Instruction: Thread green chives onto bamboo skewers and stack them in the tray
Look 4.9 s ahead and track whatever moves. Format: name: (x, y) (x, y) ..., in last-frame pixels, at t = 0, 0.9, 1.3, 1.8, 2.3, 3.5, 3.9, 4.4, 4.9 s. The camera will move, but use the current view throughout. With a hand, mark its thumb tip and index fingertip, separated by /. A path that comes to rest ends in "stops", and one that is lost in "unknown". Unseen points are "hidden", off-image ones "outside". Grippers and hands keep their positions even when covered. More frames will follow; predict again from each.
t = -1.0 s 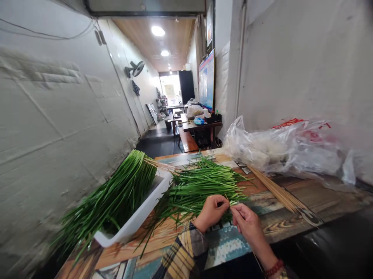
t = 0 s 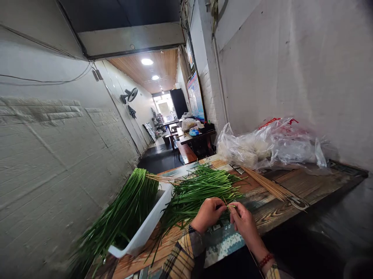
bamboo skewer: (240, 229) (252, 243) (256, 251) (254, 250) (254, 250) (248, 237) stops
green chive stalk: (204, 212) (218, 211) (217, 215) (217, 221) (217, 221) hidden hidden hidden hidden
left hand: (225, 207)/(227, 211) (181, 203)/(187, 198) (177, 189)/(185, 181) (227, 205)/(230, 206) (221, 205)/(223, 205) (225, 204)/(227, 208) (225, 205)/(225, 208) (225, 204)/(224, 203) (226, 205)/(227, 208)
right hand: (229, 205)/(228, 208) (249, 202)/(246, 206) (244, 205)/(241, 210) (241, 215)/(239, 215) (238, 212)/(237, 215) (233, 213)/(230, 207) stops

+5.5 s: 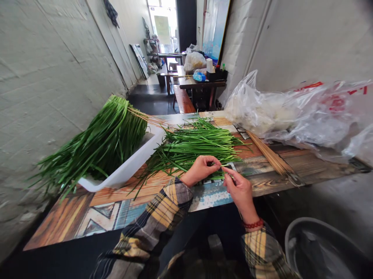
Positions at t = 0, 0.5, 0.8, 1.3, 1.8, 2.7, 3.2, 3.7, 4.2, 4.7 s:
green chive stalk: (194, 168) (194, 168) (194, 168) (197, 173) (195, 173) (196, 172) (194, 169) (195, 169) (195, 170) (201, 175)

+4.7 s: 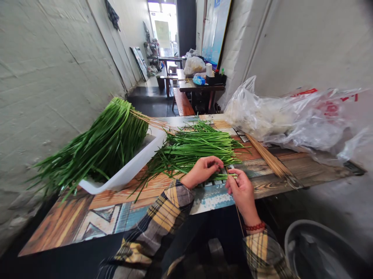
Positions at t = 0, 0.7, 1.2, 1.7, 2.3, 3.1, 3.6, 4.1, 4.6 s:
green chive stalk: hidden (195, 170) (195, 171) (197, 172) (196, 173) (206, 177) hidden hidden hidden

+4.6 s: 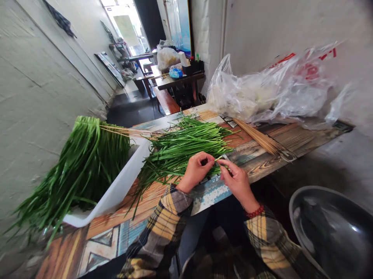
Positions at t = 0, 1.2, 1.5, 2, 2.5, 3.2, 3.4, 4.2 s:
green chive stalk: (191, 167) (191, 170) (191, 171) (199, 172) hidden hidden hidden hidden
left hand: (214, 161)/(215, 163) (214, 163)/(216, 167) (216, 165)/(219, 169) (196, 150)/(200, 150) (209, 160)/(213, 160) (208, 158)/(210, 157) stops

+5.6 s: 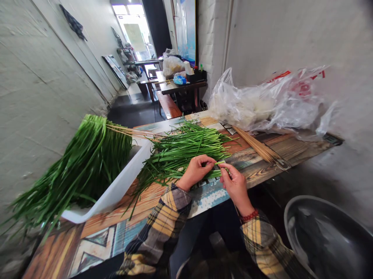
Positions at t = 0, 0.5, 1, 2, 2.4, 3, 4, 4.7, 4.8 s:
green chive stalk: (191, 170) (192, 170) (193, 170) (201, 175) hidden hidden hidden hidden hidden
right hand: (222, 169)/(218, 166) (221, 169)/(219, 166) (223, 169)/(222, 163) (222, 169)/(221, 167) (224, 168)/(220, 165) (224, 168)/(220, 165) (223, 168)/(220, 165) (223, 168)/(224, 158) (223, 168)/(225, 157)

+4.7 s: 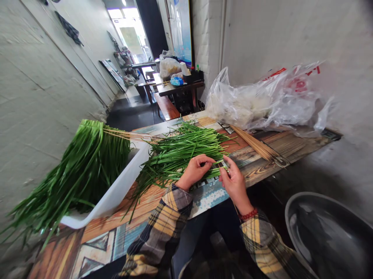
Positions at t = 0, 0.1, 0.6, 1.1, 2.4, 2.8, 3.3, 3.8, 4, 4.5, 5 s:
green chive stalk: (191, 170) (191, 170) (191, 171) (192, 171) (200, 175) hidden hidden hidden hidden hidden hidden
right hand: (221, 168)/(222, 158) (221, 168)/(223, 157) (221, 168)/(221, 163) (222, 168)/(224, 165) (222, 168)/(219, 165) (221, 169)/(218, 165) (221, 168)/(217, 166) (220, 168)/(217, 166) (220, 169)/(217, 166) (220, 169)/(218, 165) (221, 168)/(221, 161)

